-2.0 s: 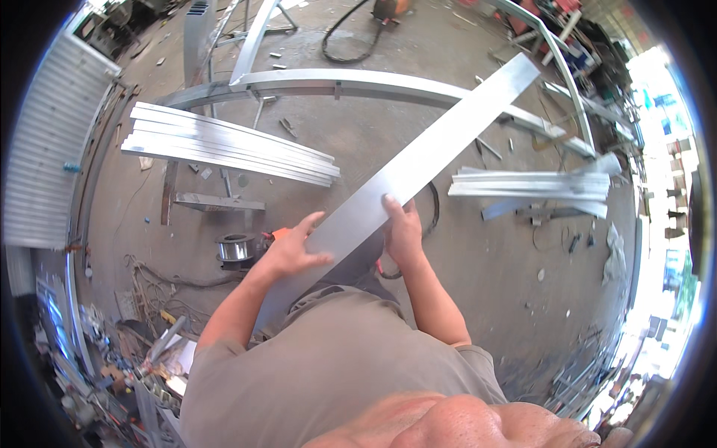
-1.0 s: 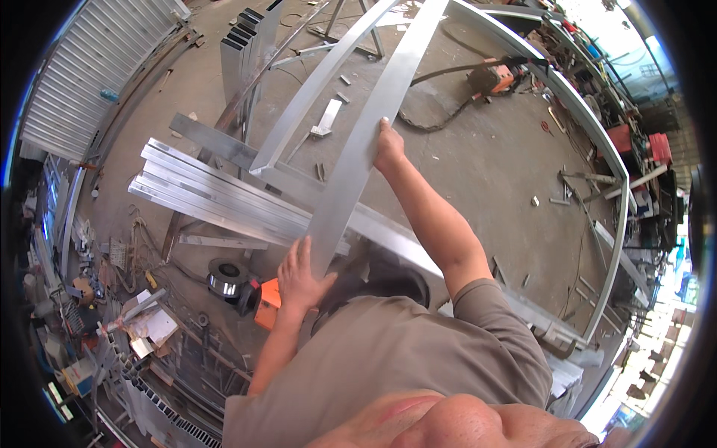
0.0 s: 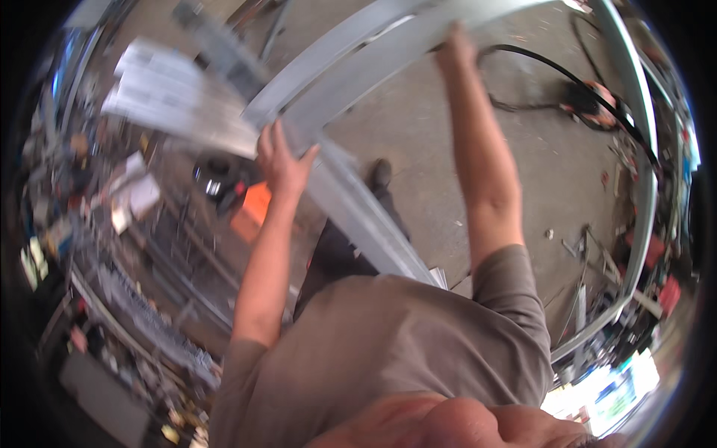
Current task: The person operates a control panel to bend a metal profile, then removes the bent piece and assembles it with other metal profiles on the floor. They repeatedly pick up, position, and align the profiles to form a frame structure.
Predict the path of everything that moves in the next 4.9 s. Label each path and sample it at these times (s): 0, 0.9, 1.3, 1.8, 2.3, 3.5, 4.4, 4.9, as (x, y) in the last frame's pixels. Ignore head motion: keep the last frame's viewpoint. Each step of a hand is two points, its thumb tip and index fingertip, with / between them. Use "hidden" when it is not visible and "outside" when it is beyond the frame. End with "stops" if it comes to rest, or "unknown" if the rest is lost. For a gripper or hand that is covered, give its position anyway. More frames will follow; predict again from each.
long flat silver metal profile: (398, 54) (397, 49) (391, 52) (403, 28) (401, 28) outside hidden hidden
left hand: (313, 149)/(279, 121) (306, 138)/(270, 124) (303, 140)/(269, 128) (298, 139)/(280, 123) (295, 138)/(280, 124) (300, 130)/(285, 111) (431, 247)/(432, 244) (444, 179)/(449, 171)
right hand: (447, 24)/(450, 26) (451, 19)/(440, 16) (435, 18)/(435, 21) (438, 17)/(435, 23) (437, 18)/(432, 26) (388, 349)/(390, 347) (414, 295)/(416, 292) (421, 263)/(422, 260)

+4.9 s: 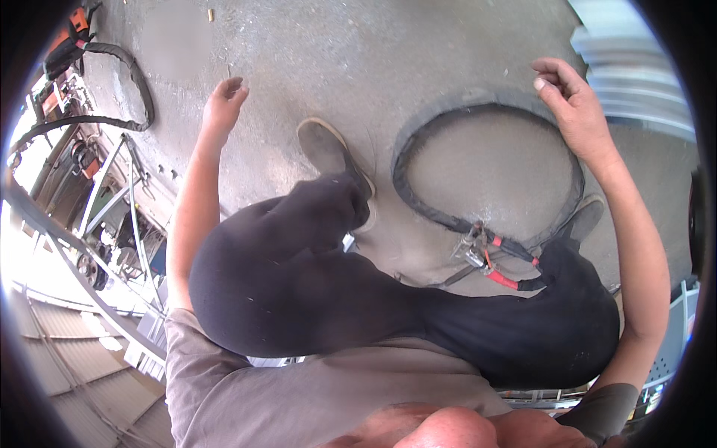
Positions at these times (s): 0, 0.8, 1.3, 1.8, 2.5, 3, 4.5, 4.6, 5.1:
long flat silver metal profile: hidden hidden (97, 289) (97, 289) (83, 269) (83, 262) (100, 292) stops
left hand: (247, 89)/(237, 81) (243, 117)/(210, 107) (230, 114)/(210, 105) (36, 178)/(45, 156) (94, 283)/(94, 294) (102, 289)/(96, 290) (95, 286)/(90, 281) stops
right hand: (537, 83)/(532, 67) (556, 10)/(561, 32) unknown

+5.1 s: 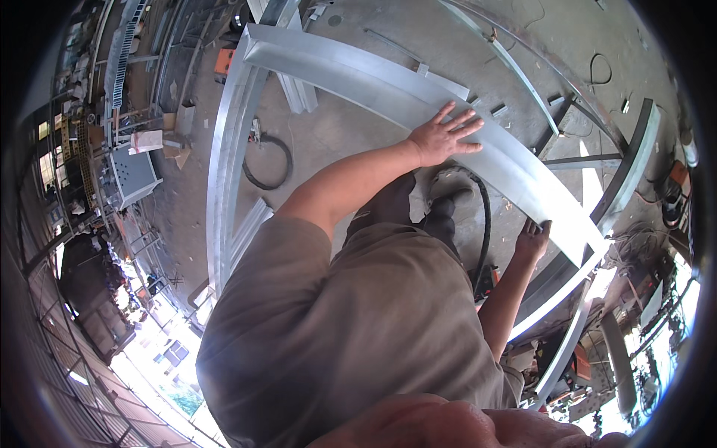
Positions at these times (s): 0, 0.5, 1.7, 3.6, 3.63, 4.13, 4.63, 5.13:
long flat silver metal profile: (446, 132) (461, 145) (494, 168) (498, 165) (498, 166) (497, 168) (491, 169) (469, 160)
left hand: (453, 144)/(480, 148) (454, 145)/(479, 148) (432, 139)/(473, 142) (450, 150)/(488, 142) (451, 150)/(488, 142) (447, 153)/(476, 144) (465, 155)/(474, 137) (343, 89)/(353, 95)
right hand: (548, 222)/(546, 217) (546, 221)/(542, 214) (544, 215)/(539, 211) (545, 209)/(541, 205) (545, 209)/(541, 204) (547, 213)/(540, 212) (552, 205)/(541, 223) (550, 202)/(541, 225)

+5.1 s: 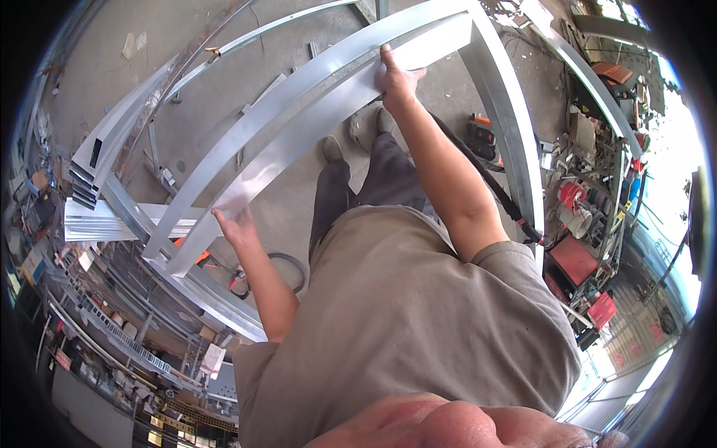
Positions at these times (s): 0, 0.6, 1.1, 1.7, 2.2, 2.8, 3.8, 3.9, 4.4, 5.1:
long flat silver metal profile: (311, 123) (289, 149) (292, 156) (282, 140) (283, 138) (223, 212) (319, 157) (306, 159) (280, 149) (272, 149)
left hand: (213, 211)/(224, 202) (228, 208)/(231, 198) (231, 215)/(232, 209) (222, 191)/(224, 182) (221, 195)/(219, 190) (192, 271)/(155, 242) (291, 189)/(274, 171) (274, 193)/(260, 178) (248, 182)/(237, 166) (256, 182)/(233, 159)
right hand: (383, 49)/(417, 64) (398, 67)/(403, 60) (413, 59)/(407, 60) (419, 47)/(409, 52) (415, 48)/(402, 48) (380, 102)/(367, 112) (479, 80)/(438, 60) (467, 80)/(428, 67) (411, 70)/(385, 71) (392, 55)/(371, 56)

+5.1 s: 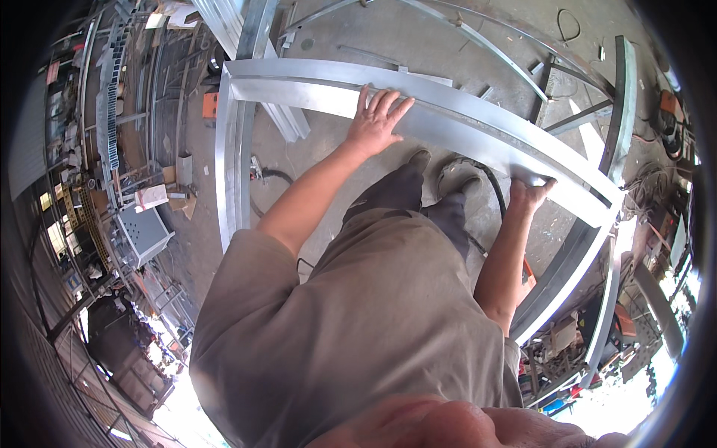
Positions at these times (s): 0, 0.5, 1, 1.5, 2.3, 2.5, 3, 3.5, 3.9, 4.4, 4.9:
long flat silver metal profile: (435, 128) (434, 125) (454, 131) (489, 147) (494, 147) (506, 147) (526, 158) (527, 161) (529, 161) (528, 160) (523, 159)
left hand: (396, 131)/(412, 99) (392, 128)/(415, 99) (385, 125)/(403, 98) (373, 122)/(393, 94) (386, 127)/(406, 94) (435, 147)/(467, 114) (470, 149)/(514, 138) (471, 151)/(519, 142) stops
right hand: (558, 176)/(544, 159) (558, 168)/(543, 151) (546, 170)/(533, 162) (550, 173)/(544, 166) (554, 173)/(542, 166) (551, 170)/(539, 166) (555, 173)/(537, 166) (556, 175)/(537, 168) (557, 178)/(539, 168) (556, 179)/(540, 168) (551, 179)/(536, 173)

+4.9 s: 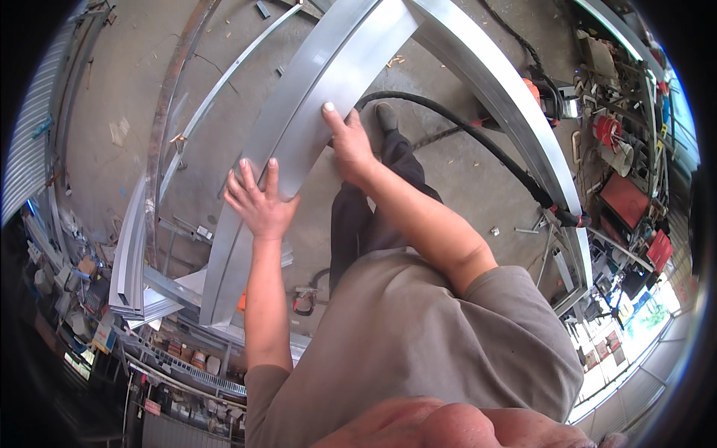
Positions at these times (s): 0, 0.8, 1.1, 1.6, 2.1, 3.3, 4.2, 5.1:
long flat silver metal profile: (303, 140) (267, 188) (261, 201) (251, 212) (262, 206) (245, 246) stops
left hand: (292, 190)/(273, 158) (302, 176)/(281, 139) (301, 176)/(282, 138) (295, 170)/(283, 137) (286, 218)/(259, 210) (218, 314)/(223, 304) stops
right hand: (331, 105)/(335, 104) (507, 161)/(506, 149) (523, 155)/(521, 143) (336, 96)/(335, 93) (312, 87)/(316, 93) (273, 106)/(307, 110) (269, 116)/(300, 118) (274, 111)/(301, 116)

